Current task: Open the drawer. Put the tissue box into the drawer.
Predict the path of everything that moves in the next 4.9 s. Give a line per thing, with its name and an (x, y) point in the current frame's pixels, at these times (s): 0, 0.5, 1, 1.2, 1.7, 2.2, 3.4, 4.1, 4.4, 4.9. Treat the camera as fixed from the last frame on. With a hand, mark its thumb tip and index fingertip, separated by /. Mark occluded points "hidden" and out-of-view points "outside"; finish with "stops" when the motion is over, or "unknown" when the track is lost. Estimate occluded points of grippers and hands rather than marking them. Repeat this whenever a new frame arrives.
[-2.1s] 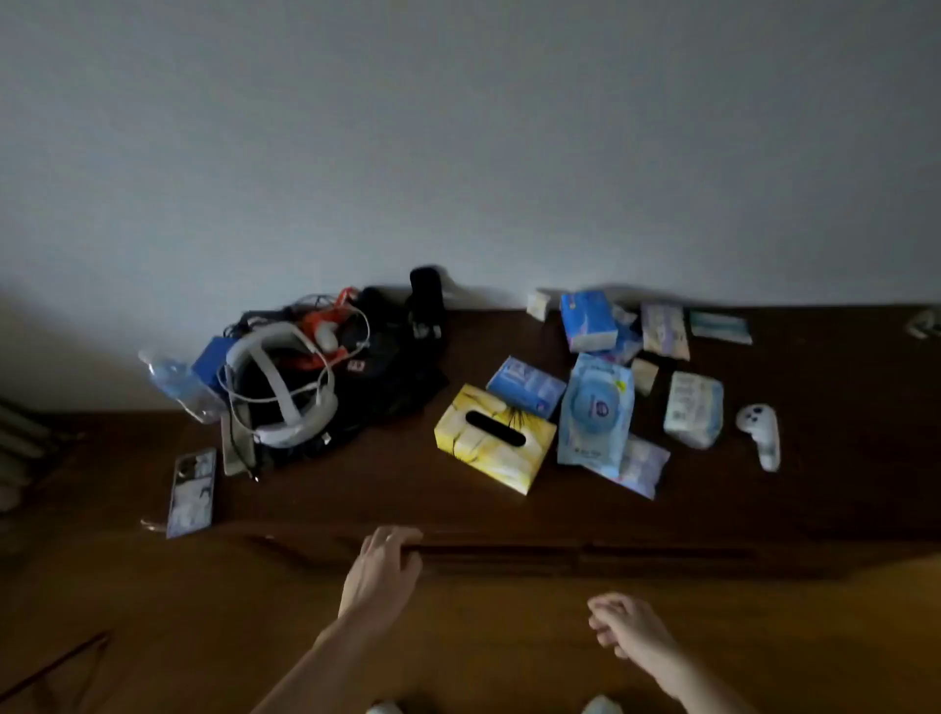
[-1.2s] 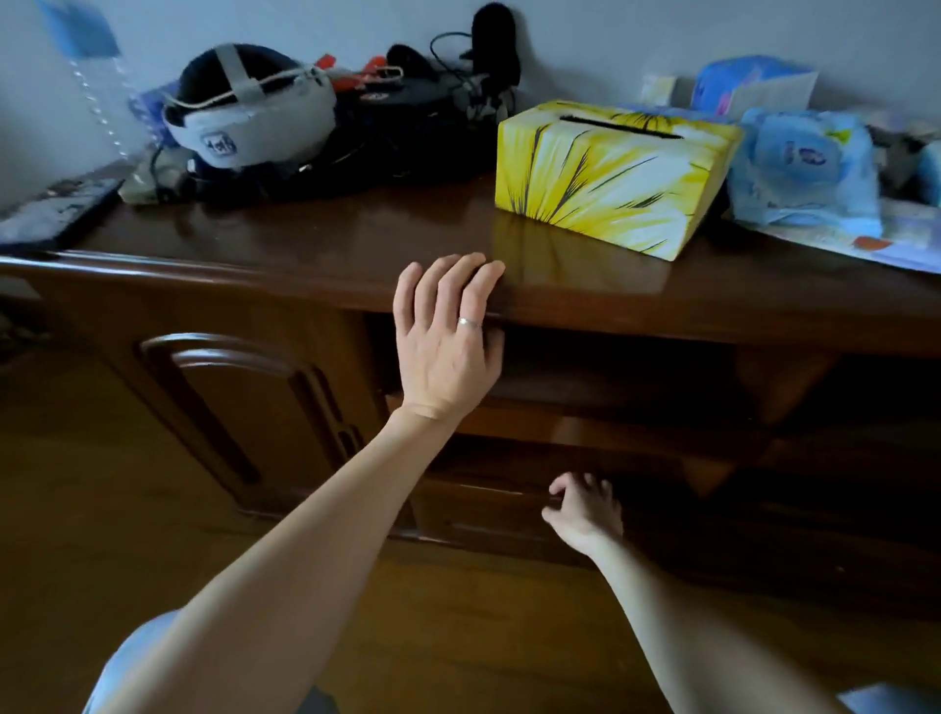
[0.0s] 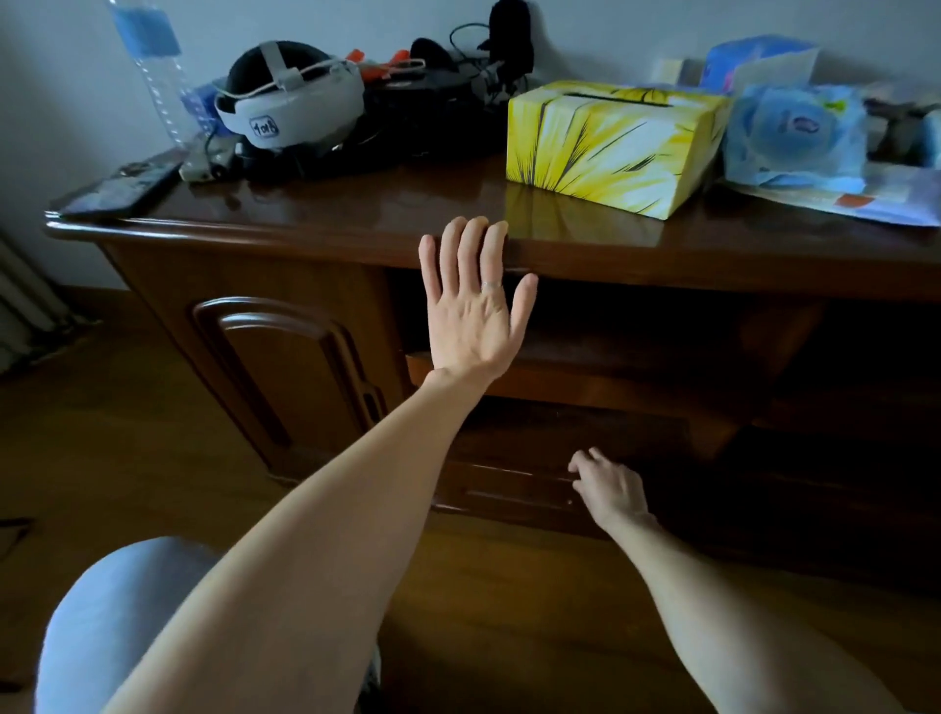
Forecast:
wooden drawer: (537, 501) (545, 511) (554, 522) (551, 523) (539, 568) (555, 575) stops
yellow tissue box: (615, 144) (615, 144) (615, 144) (615, 144) (615, 144) (639, 146) (595, 383) (516, 570) (471, 569) (463, 571)
left hand: (526, 271)/(492, 230) (516, 273)/(492, 227) (511, 276)/(493, 227) (509, 276)/(492, 227) (508, 277)/(490, 225) (595, 128)/(590, 74) (614, 527)/(573, 432) (454, 537)/(431, 498) (429, 540)/(425, 516) (451, 587)/(417, 514)

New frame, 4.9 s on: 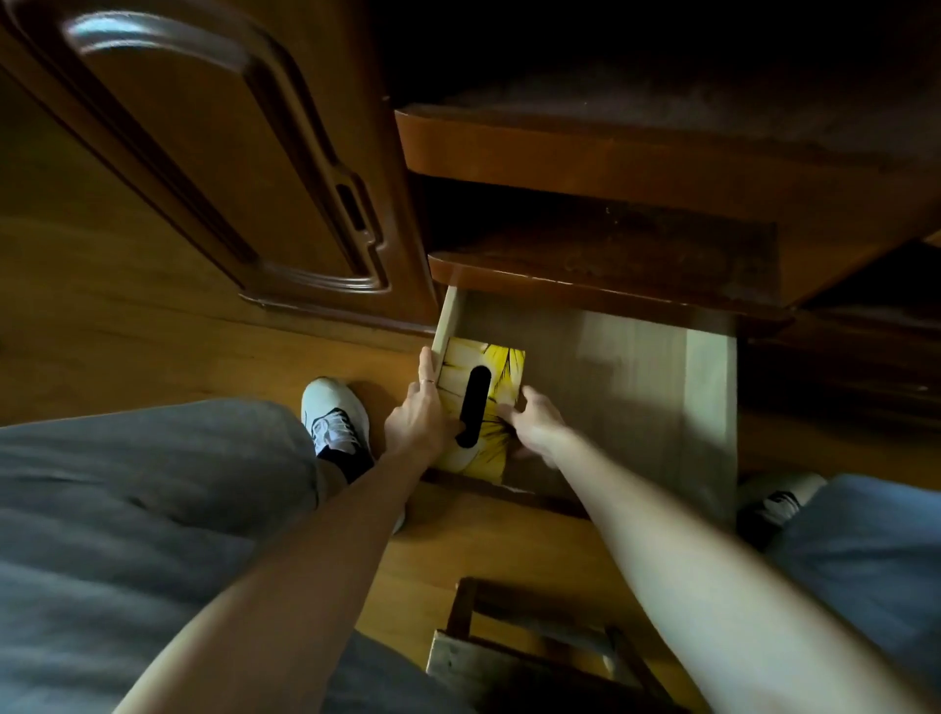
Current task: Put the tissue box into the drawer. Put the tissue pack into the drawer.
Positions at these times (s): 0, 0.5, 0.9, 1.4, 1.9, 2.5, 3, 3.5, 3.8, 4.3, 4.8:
blue rectangular tissue pack: outside outside outside outside outside outside hidden (559, 445) (564, 428) (573, 426) (568, 433)
blue rectangular tissue pack: outside outside outside outside outside hidden hidden (738, 387) (649, 445) (642, 446) (626, 449)
left hand: (462, 424)/(422, 348) (483, 302)/(480, 273) outside outside outside outside unknown
right hand: (500, 404)/(526, 384) (596, 303)/(587, 283) unknown

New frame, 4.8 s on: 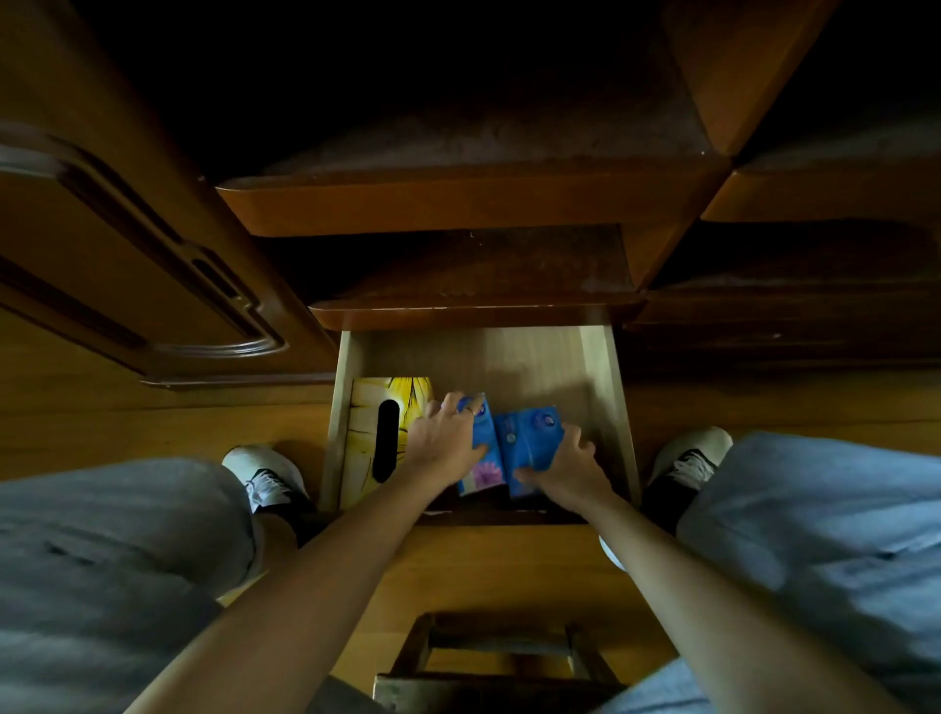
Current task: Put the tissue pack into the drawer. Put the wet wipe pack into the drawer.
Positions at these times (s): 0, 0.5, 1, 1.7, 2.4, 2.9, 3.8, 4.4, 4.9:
blue rectangular tissue pack: (473, 446) (469, 447) (460, 451) (460, 465) (451, 494) stops
blue rectangular tissue pack: (531, 449) (530, 453) (540, 441) (519, 464) (528, 496) stops
left hand: (491, 442)/(478, 389) (495, 438)/(471, 393) (440, 450)/(458, 396) (475, 476)/(457, 415) (451, 257)/(469, 241) outside outside outside outside
right hand: (516, 471)/(561, 430) (522, 467)/(559, 433) (537, 447)/(578, 413) (524, 489)/(539, 418) (543, 310)/(529, 297) outside outside outside outside

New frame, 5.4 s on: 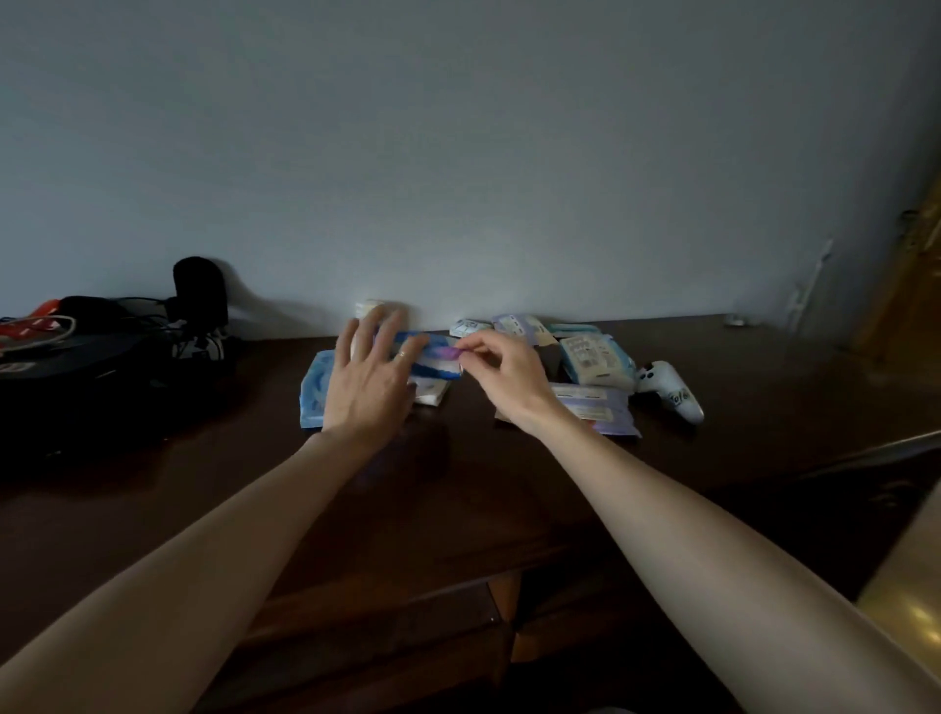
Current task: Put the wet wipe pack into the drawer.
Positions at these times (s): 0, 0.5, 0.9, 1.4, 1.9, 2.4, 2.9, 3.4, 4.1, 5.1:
crumpled blue and pink tissue pack: (428, 355) (457, 364) (433, 346) (445, 377) (468, 407) (365, 405) outside outside outside outside
cream and light blue tissue pack: (597, 361) (597, 361) (582, 364) (544, 353) (542, 349) (487, 299) (423, 694) outside outside outside
left hand: (407, 386)/(414, 336) (440, 395)/(440, 372) (415, 380)/(407, 358) (422, 405)/(419, 382) (487, 427)/(465, 416) (345, 373)/(341, 382) outside outside outside outside
right hand: (461, 355)/(455, 349) (568, 387)/(576, 379) (507, 402)/(549, 391) (552, 394)/(567, 376) (549, 390)/(563, 376) (514, 345)/(516, 334) outside outside outside outside

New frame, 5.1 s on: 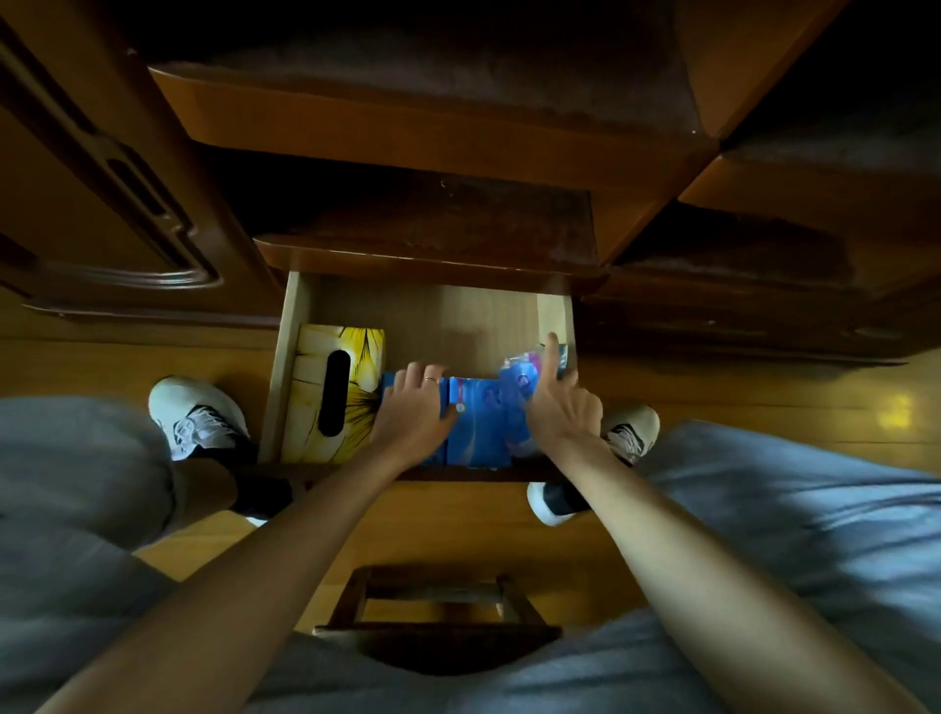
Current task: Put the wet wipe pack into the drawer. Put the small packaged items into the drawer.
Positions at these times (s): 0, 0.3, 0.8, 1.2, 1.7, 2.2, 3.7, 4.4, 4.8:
crumpled blue and pink tissue pack: (520, 397) (524, 409) (532, 426) (527, 437) (529, 436) (528, 437) (533, 428) stops
cream and light blue tissue pack: (556, 368) (549, 380) (551, 441) (554, 442) (556, 444) (556, 446) (564, 434) stops
left hand: (454, 401)/(442, 367) (442, 417)/(435, 380) (478, 421)/(472, 361) (473, 442)/(469, 371) (473, 441)/(465, 374) (479, 431)/(463, 376) (599, 61)/(622, 43) outside outside
right hand: (523, 396)/(559, 334) (525, 407)/(555, 355) (503, 433)/(515, 345) (510, 425)/(511, 364) (514, 431)/(513, 367) (513, 447)/(508, 397) (734, 137)/(718, 134) outside outside

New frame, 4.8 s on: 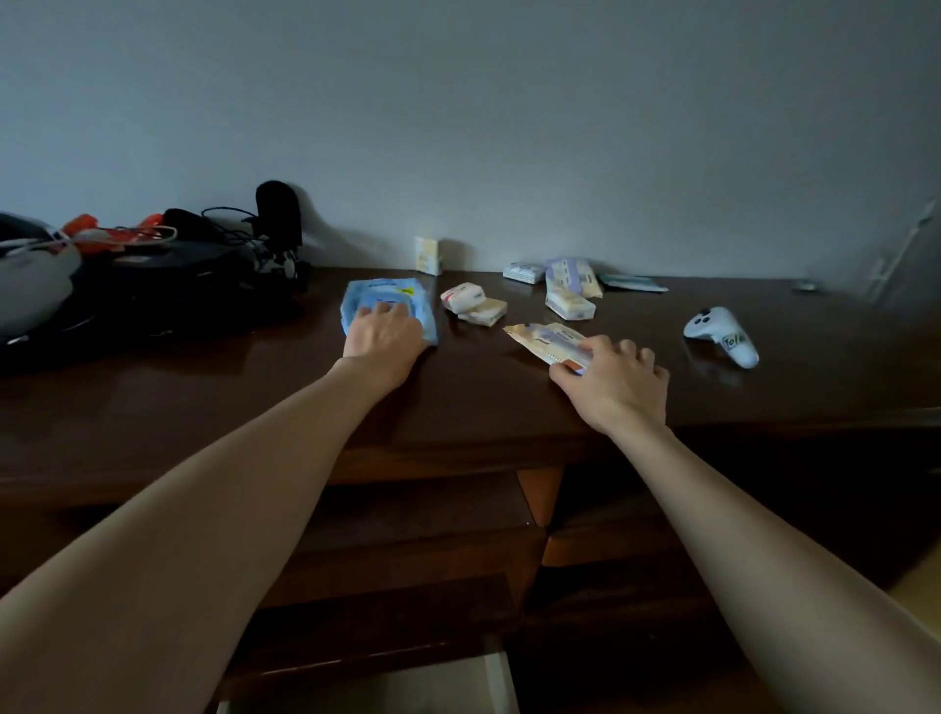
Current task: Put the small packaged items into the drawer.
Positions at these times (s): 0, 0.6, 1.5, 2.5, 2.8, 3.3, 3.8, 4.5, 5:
light blue wet wipe pack: (388, 309) (345, 507) outside (418, 713) outside outside stops
peach and lavender wet wipe pack: (566, 350) (514, 424) outside outside outside outside outside outside outside
left hand: (423, 340)/(401, 328) (333, 575)/(338, 565) outside outside/(427, 690) outside/(420, 699) outside outside outside (406, 607)/(427, 600)
right hand: (556, 363)/(589, 347) (519, 462)/(547, 413) (558, 707)/(551, 683) outside outside outside outside/(469, 713) outside (446, 639)/(431, 630)

